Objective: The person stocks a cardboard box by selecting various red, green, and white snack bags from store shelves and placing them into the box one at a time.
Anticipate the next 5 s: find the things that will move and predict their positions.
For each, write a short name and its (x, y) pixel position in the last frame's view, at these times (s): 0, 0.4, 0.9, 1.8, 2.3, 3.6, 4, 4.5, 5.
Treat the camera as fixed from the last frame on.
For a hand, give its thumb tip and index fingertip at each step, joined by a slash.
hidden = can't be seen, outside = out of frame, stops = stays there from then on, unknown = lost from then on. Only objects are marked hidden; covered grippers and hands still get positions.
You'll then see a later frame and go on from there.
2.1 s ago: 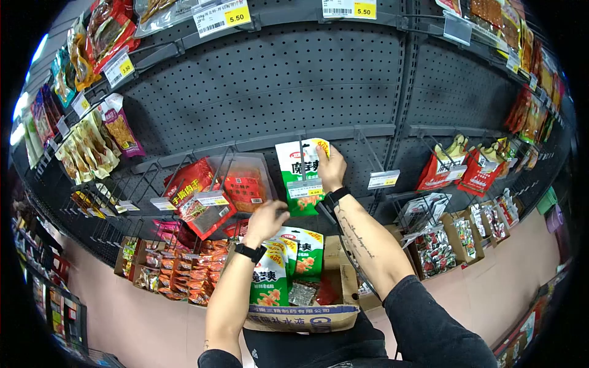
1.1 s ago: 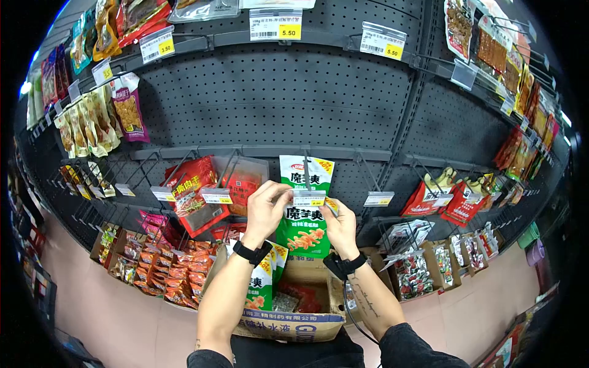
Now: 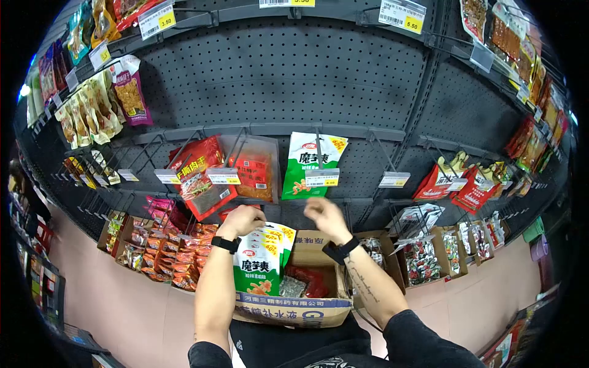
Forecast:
green and white konjac snack bag: (284, 243) (299, 224) (322, 205) (321, 163) (321, 163) (321, 163) (321, 163) hidden hidden
green and white konjac snack bag: hidden hidden hidden (282, 250) (290, 226) (319, 207) (318, 204) (312, 168) (318, 166)
left hand: (266, 225)/(264, 221) (291, 198)/(290, 194) (305, 173)/(308, 166) (254, 233)/(255, 229) (280, 200)/(280, 197) (304, 179)/(306, 171) (309, 166)/(307, 160) (284, 227)/(285, 218) (263, 258)/(262, 249)
right hand: (308, 211)/(314, 198) (315, 207)/(314, 200) (335, 178)/(335, 172) (295, 211)/(295, 206) (297, 212)/(297, 203) (335, 178)/(337, 174) (334, 171)/(336, 166) (329, 162)/(340, 151) (306, 215)/(303, 209)

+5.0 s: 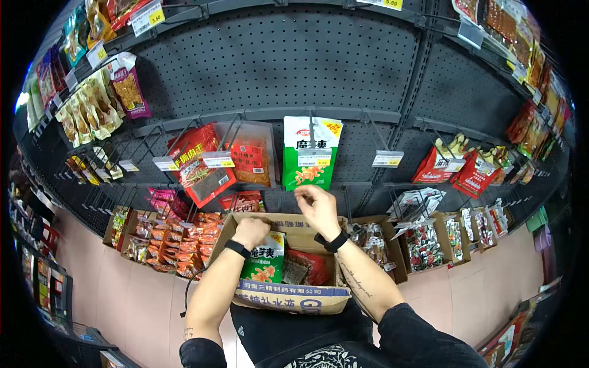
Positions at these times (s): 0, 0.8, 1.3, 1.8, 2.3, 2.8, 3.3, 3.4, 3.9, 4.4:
green and white konjac snack bag: hidden hidden (296, 211) (314, 185) (311, 151) stops
green and white konjac snack bag: hidden hidden hidden hidden hidden hidden (287, 247) (283, 224) (311, 199) (314, 183)
left hand: (262, 242)/(261, 234) (266, 236)/(266, 234) (291, 187)/(286, 182) (302, 156)/(306, 149) (277, 187)/(275, 184) (275, 242)/(272, 240) (281, 217)/(280, 215) (277, 205)/(274, 203) (299, 167)/(295, 161) (301, 160)/(308, 151)
right hand: (301, 197)/(298, 191) (295, 213)/(294, 209) (304, 195)/(304, 190) (332, 168)/(329, 166) (325, 128)/(327, 133) (310, 195)/(311, 187) (281, 234)/(288, 205) (280, 235)/(286, 205) (323, 191)/(324, 186) (328, 164)/(329, 165)

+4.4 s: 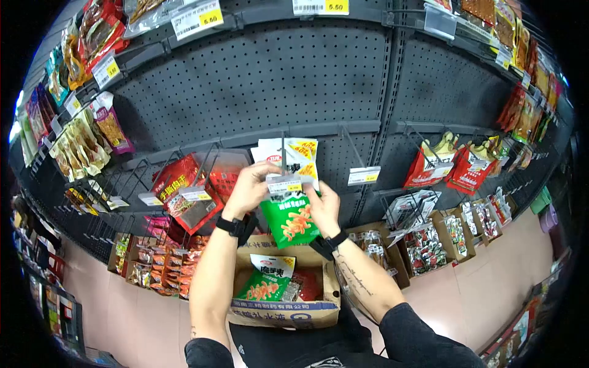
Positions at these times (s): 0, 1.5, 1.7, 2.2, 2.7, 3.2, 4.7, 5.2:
green and white konjac snack bag: (290, 208) (288, 180) (288, 180) (288, 180) (288, 180) hidden hidden hidden
green and white konjac snack bag: (267, 279) (270, 276) (282, 246) (291, 219) (291, 206) (289, 181) stops
cream and red spicy fish snack bag: (299, 288) (299, 288) (299, 288) (299, 288) (299, 288) (299, 288) (350, 264) (367, 227)
left hand: (276, 185)/(282, 175) (270, 256)/(272, 249) (279, 235)/(279, 230) (274, 191)/(278, 185) (276, 177)/(280, 170) (286, 268)/(291, 261) (343, 321)/(355, 306) (362, 190)/(360, 183)
right hand: (305, 185)/(307, 185) (285, 275)/(283, 240) (287, 253)/(285, 235) (299, 201)/(296, 198) (304, 180)/(304, 177) (304, 152)/(308, 148) (370, 273)/(363, 256) (381, 213)/(379, 201)

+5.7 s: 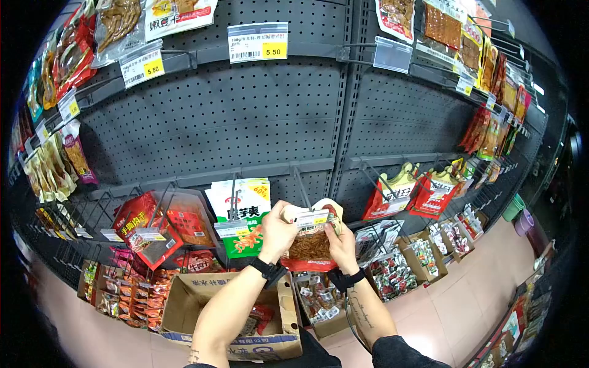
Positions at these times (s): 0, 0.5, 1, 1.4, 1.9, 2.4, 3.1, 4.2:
cream and red spicy fish snack bag: (311, 237) (311, 240) (311, 237) (300, 207) (297, 198) stops
cream and red spicy fish snack bag: (257, 321) (257, 321) (257, 321) (257, 321) (244, 326) (233, 335) (312, 336) (308, 234)
open cardboard box: (232, 315) (232, 315) (232, 315) (232, 315) (224, 324) (225, 343) (223, 317) (223, 317)
left hand: (301, 218)/(295, 210) (299, 217)/(301, 212) (300, 213)/(298, 211) (282, 238)/(276, 218) (251, 327)/(247, 303) (222, 324)/(214, 311) outside (296, 215)/(295, 212)
right hand: (326, 224)/(325, 217) (326, 226)/(325, 223) (325, 223)/(324, 218) (313, 196)/(314, 196) (267, 344)/(260, 334) outside (347, 310)/(321, 309) (331, 214)/(328, 208)

